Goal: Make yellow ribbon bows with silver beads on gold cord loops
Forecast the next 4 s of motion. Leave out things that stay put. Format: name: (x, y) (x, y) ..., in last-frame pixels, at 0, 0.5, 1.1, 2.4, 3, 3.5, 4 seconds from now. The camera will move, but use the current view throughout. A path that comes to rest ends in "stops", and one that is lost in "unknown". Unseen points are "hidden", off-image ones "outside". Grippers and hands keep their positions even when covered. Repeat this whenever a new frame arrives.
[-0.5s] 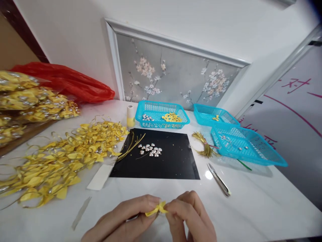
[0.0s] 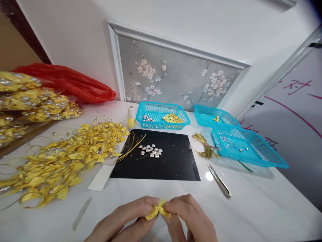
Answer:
yellow ribbon bow with silver bead: hidden (160, 205) (165, 226) (143, 217) (145, 231) (154, 226) (156, 215)

